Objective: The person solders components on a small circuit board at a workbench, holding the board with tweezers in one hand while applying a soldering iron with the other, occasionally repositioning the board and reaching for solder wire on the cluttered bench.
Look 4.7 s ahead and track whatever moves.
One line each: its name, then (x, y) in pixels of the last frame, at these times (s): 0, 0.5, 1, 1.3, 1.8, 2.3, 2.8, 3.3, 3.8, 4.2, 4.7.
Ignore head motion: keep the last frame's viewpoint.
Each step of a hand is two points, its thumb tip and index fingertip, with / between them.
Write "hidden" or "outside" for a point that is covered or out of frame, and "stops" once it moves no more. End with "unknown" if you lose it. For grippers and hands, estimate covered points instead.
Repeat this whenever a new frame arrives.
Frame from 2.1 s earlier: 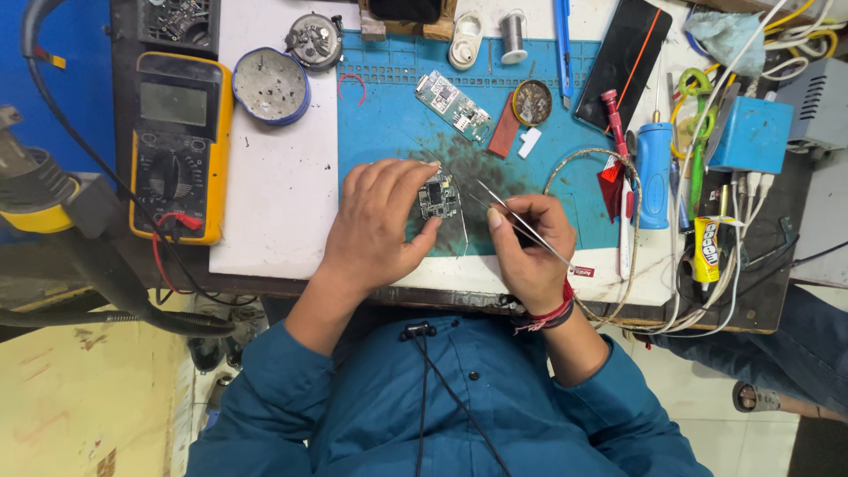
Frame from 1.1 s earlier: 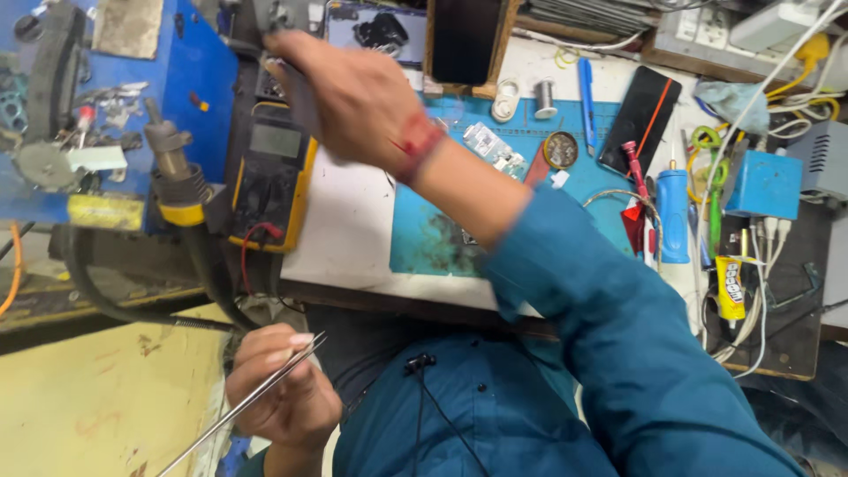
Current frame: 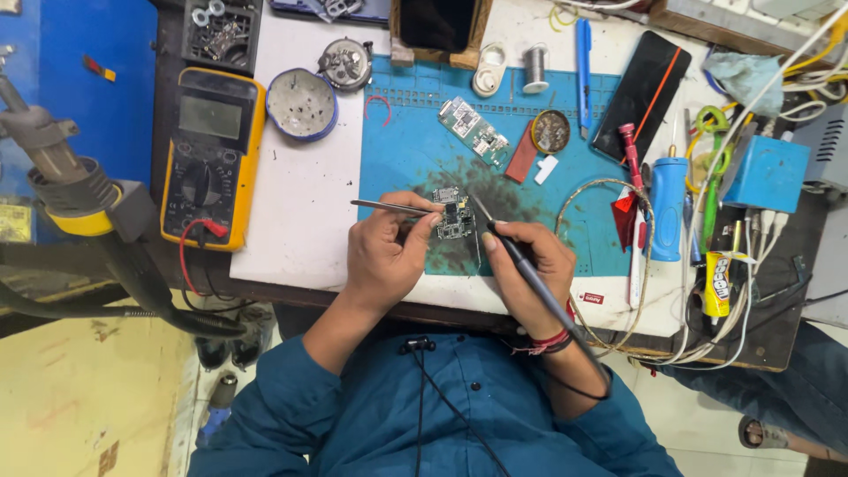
dark grey soldering iron: (525, 269) (534, 279) (527, 278) (525, 278) (524, 278) (511, 270) (501, 253) (522, 275) stops
right hand: (491, 240)/(502, 227) (495, 242)/(503, 248) (489, 239)/(500, 245) (487, 239)/(498, 245) (487, 241)/(496, 247) (478, 229)/(484, 213) (466, 236)/(490, 192) (481, 241)/(489, 238) (476, 243)/(483, 239) stops

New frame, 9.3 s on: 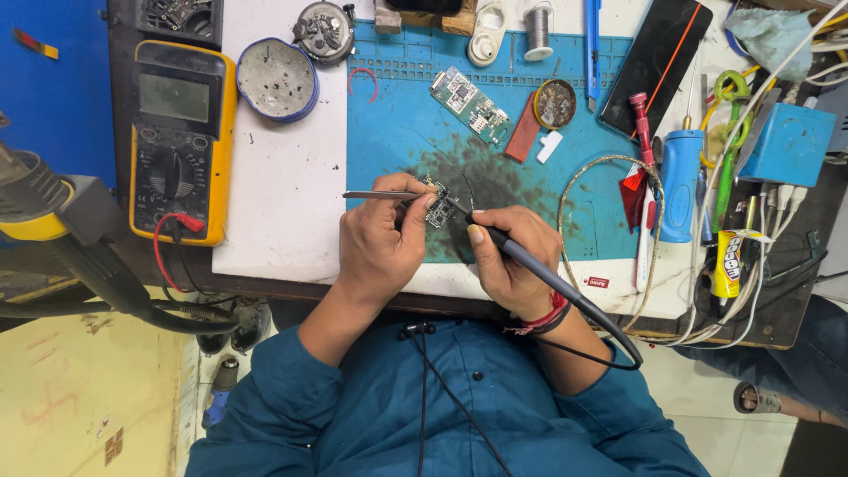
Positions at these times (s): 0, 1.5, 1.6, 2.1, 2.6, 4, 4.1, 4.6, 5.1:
small dark circuit board: (439, 203) (438, 204) (438, 204) (437, 202) (437, 203) (433, 191) stops
dark grey soldering iron: (527, 260) (526, 261) (528, 261) (525, 263) (530, 262) (493, 267) (494, 267) (522, 275) (515, 274)
right hand: (472, 225)/(479, 217) (472, 226)/(480, 218) (473, 226)/(480, 218) (471, 227)/(478, 219) (474, 226)/(481, 220) (458, 232)/(459, 208) (457, 235)/(460, 210) (476, 238)/(483, 232) (471, 239)/(478, 233)

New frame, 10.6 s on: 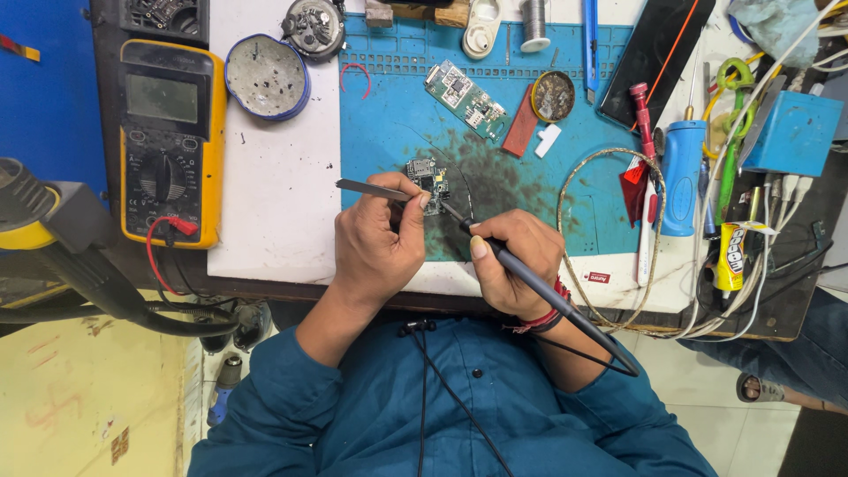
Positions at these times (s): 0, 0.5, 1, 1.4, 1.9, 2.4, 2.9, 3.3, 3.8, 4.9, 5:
small dark circuit board: (427, 183) (427, 183) (428, 183) (429, 186) (441, 187) stops
dark grey soldering iron: (522, 270) (523, 270) (521, 269) (492, 254) (480, 255) (522, 260) (516, 278) stops
right hand: (477, 237)/(481, 233) (477, 238)/(482, 233) (476, 235)/(480, 231) (462, 224)/(465, 192) (456, 229)/(456, 205) (473, 228)/(487, 211) (464, 241)/(468, 231) stops

